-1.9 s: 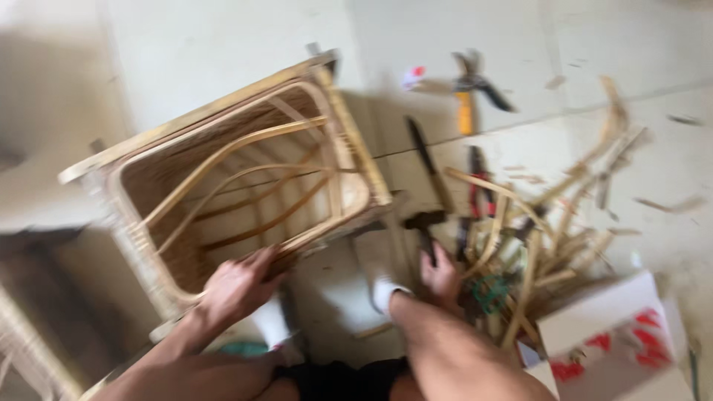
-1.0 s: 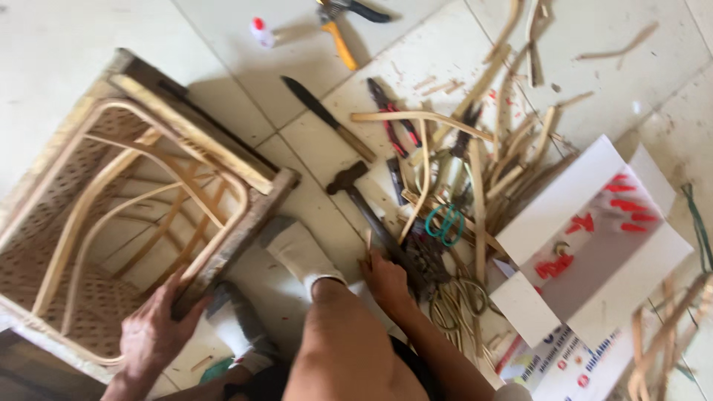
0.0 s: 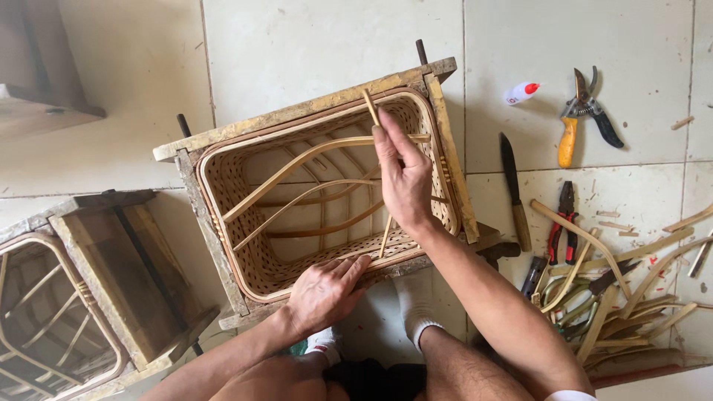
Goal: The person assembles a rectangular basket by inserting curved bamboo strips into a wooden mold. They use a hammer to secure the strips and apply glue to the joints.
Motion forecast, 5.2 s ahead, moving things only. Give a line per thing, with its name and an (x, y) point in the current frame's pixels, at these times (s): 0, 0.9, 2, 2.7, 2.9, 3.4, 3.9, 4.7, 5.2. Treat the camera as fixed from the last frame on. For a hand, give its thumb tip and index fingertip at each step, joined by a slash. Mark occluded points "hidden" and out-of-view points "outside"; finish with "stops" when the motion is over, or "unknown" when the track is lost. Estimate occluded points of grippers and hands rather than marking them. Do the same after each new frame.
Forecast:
wooden mold with woven rectangular basket: (323, 195) (312, 200) (302, 164) (315, 187) (320, 188) (331, 184) (337, 188) (303, 173) (314, 188)
curved tan bamboo strip: (390, 173) (384, 196) (382, 162) stops
curved pale bamboo strip: hidden hidden (544, 235) (555, 203) (385, 180) (355, 184) (354, 185) (344, 182) (344, 182)
curved brown bamboo strip: hidden hidden hidden hidden hidden hidden hidden (540, 252) (557, 169)
left hand: (361, 293)/(364, 253) (331, 134)/(345, 109) (300, 280)/(290, 245) (332, 297)/(325, 260) (333, 297)/(328, 264) (335, 295)/(329, 262) (310, 132)/(318, 96) (257, 254)/(256, 222) (298, 307)/(290, 271)
right hand: (379, 142)/(376, 119) (358, 142)/(352, 127) (512, 298)/(520, 300) (592, 165)/(578, 144) (391, 115)/(385, 81) (324, 129)/(319, 106) (323, 138)/(319, 124) (518, 273)/(520, 276) (549, 190)/(572, 159)

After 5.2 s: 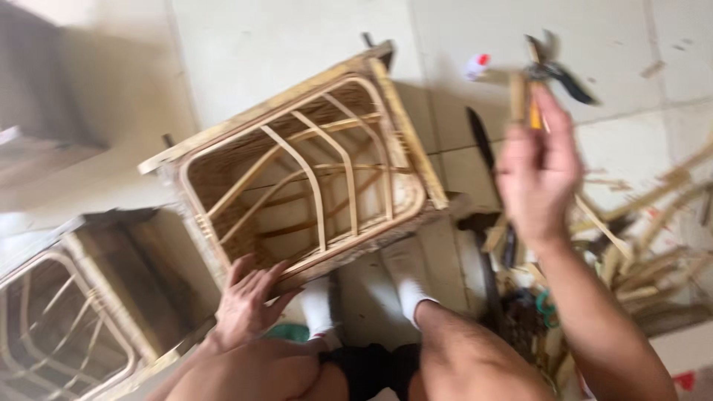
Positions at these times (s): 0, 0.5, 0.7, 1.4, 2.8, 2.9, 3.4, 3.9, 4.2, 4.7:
wooden mold with woven rectangular basket: (299, 180) (306, 173) (304, 174) (317, 168) (281, 177) (279, 177) (307, 172) (317, 171) stops
curved brown bamboo strip: (518, 123) (284, 185) (285, 185) (293, 185) stops
wide curved bamboo strip: hidden hidden hidden hidden hidden hidden (557, 222) (416, 203) (261, 183) (272, 195)
left hand: (295, 293)/(284, 260) (303, 294)/(288, 265) (303, 295)/(287, 264) (229, 145)/(244, 120) unknown
right hand: (513, 145)/(528, 109) (258, 150)/(256, 127) (260, 153)/(259, 130) (254, 152)/(253, 135) (597, 275)/(595, 276) (567, 276)/(566, 277) (535, 288)/(541, 270) unknown

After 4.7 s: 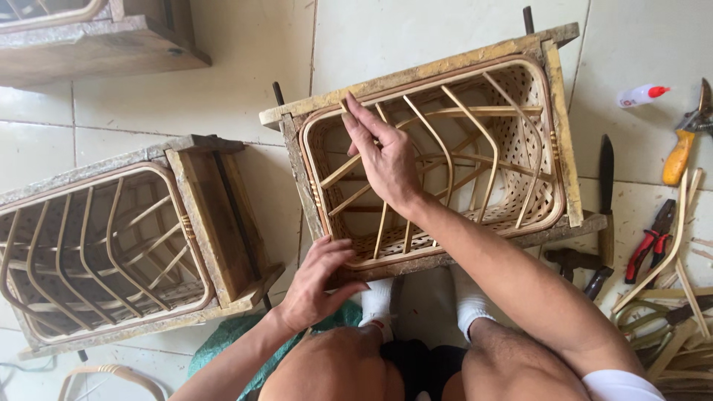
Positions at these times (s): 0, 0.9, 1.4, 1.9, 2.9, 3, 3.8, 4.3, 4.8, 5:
wooden mold with woven rectangular basket: (429, 165) (443, 163) (442, 164) (427, 172) (415, 173) (420, 174) (433, 173) (417, 173) stops
dark ball-peen hammer: (568, 267) (568, 267) (568, 267) (568, 267) (518, 301) (488, 303) (452, 287) (510, 278) (558, 282) (532, 277)
left hand: (359, 283)/(349, 247) (330, 120)/(344, 86) (322, 119)/(359, 100) (359, 275)/(367, 243) (368, 287)/(391, 261) (365, 288)/(390, 264) (372, 287)/(386, 262) (373, 287)/(368, 260) stops
right hand: (349, 128)/(346, 101) (356, 134)/(355, 105) (351, 139)/(349, 120) (635, 205)/(634, 189) (531, 319)/(525, 290) (501, 313)/(489, 280) (459, 299)/(451, 268) (521, 295)/(513, 264) (556, 297)/(550, 269) (535, 290)/(529, 264)

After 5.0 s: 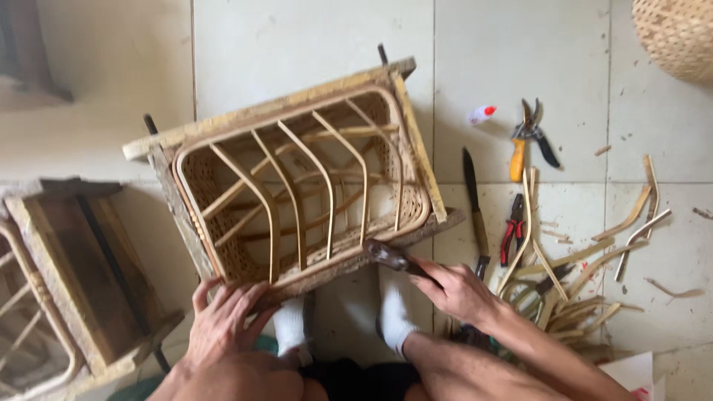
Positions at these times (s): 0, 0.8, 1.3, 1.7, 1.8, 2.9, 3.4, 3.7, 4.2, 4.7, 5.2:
wooden mold with woven rectangular basket: (299, 189) (312, 187) (293, 189) (289, 183) (289, 183) (295, 200) (286, 151) (293, 160) (307, 163) (304, 157) (311, 162)
dark ball-peen hammer: (412, 267) (443, 157) (286, 105) (225, 103) (218, 106) (290, 92) (413, 86) (423, 108) (251, 2) (230, 3) outside
left hand: (273, 307)/(263, 279) (183, 136)/(179, 128) (207, 93)/(195, 135) (71, 50)/(142, 68) (65, 55)/(142, 67) (226, 271)/(171, 241) (179, 127)/(153, 110) (193, 112)/(174, 95) (208, 106)/(187, 99) (206, 106)/(183, 95) (208, 114)/(181, 101)
right hand: (420, 279)/(414, 257) (445, 179)/(437, 162) (312, 133)/(300, 109) (265, 131)/(246, 109) (263, 132)/(245, 111) (302, 119)/(302, 89) (406, 91)/(411, 90) (416, 115)/(421, 117) (275, 32)/(268, 30) (254, 44)/(248, 33) (281, 18)/(274, 21)

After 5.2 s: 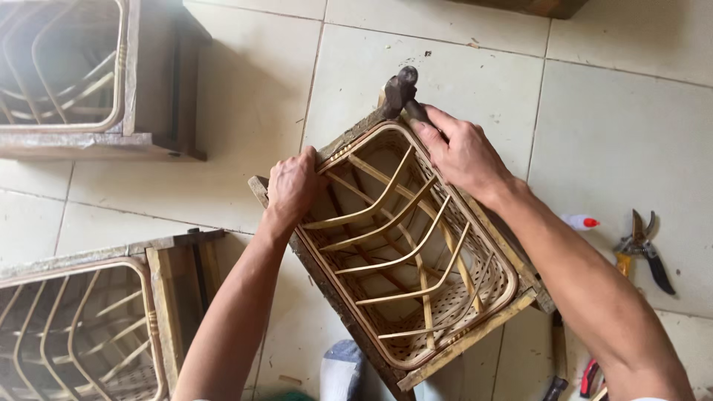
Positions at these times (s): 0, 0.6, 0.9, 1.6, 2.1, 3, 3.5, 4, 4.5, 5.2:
wooden mold with woven rectangular basket: (403, 245) (398, 245) (409, 245) (402, 207) (402, 203) (415, 213) (411, 188) (401, 199) (404, 199) (408, 210)
dark ball-peen hammer: (419, 114) (343, 155) (320, 190) (427, 204) (322, 268) (381, 351) (502, 324) (525, 234) (505, 354) (440, 342)
left hand: (327, 181)/(311, 167) (320, 283)/(289, 252) (354, 282)/(328, 245) (298, 194)/(322, 186) (284, 290)/(302, 270) (289, 293)/(305, 278) (355, 308)/(353, 268) (359, 326)/(379, 300) (369, 324)/(379, 298) (358, 328)/(372, 299)
right hand: (421, 134)/(411, 132) (350, 170)/(344, 148) (328, 203)/(320, 170) (426, 222)/(416, 205) (338, 293)/(322, 255) (397, 366)/(384, 329) (510, 352)/(513, 320) (525, 251)/(521, 225) (505, 374)/(505, 339) (452, 361)/(445, 325)

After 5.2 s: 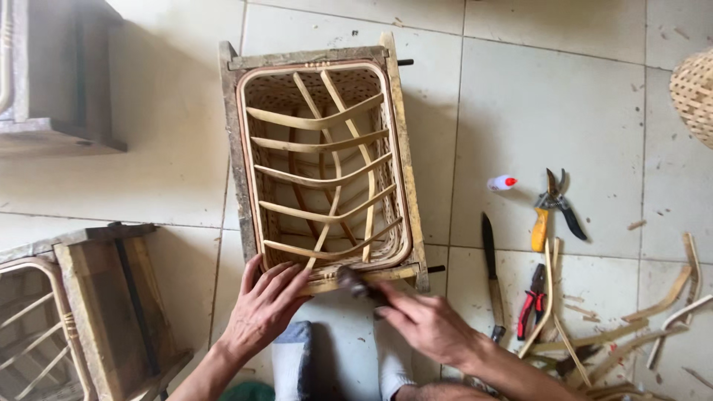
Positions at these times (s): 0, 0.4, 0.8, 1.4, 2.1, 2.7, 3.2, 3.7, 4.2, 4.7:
wooden mold with woven rectangular basket: (323, 170) (326, 169) (320, 170) (316, 176) (331, 199) (329, 194) (321, 186) (317, 181) (324, 175) (316, 173)
dark ball-peen hammer: (377, 294) (436, 280) (456, 225) (396, 81) (338, 84) (234, 137) (474, 213) (449, 259) (450, 265) (450, 265)
left hand: (300, 296)/(306, 263) (307, 295)/(322, 269) (307, 294)/(305, 257) (298, 302)/(288, 263) (262, 282)/(247, 261) (221, 272)/(248, 257) (219, 275)/(237, 263) (216, 269)/(231, 260) (235, 267)/(237, 255) (263, 287)/(269, 271)
right hand: (389, 309)/(381, 278) (441, 298)/(443, 268) (455, 240)/(443, 225) (399, 98)/(392, 89) (345, 94)/(350, 103) (254, 144)/(246, 131) (468, 224)/(477, 210) (445, 264)/(454, 249) (496, 232)/(503, 224) (506, 227)/(512, 218)

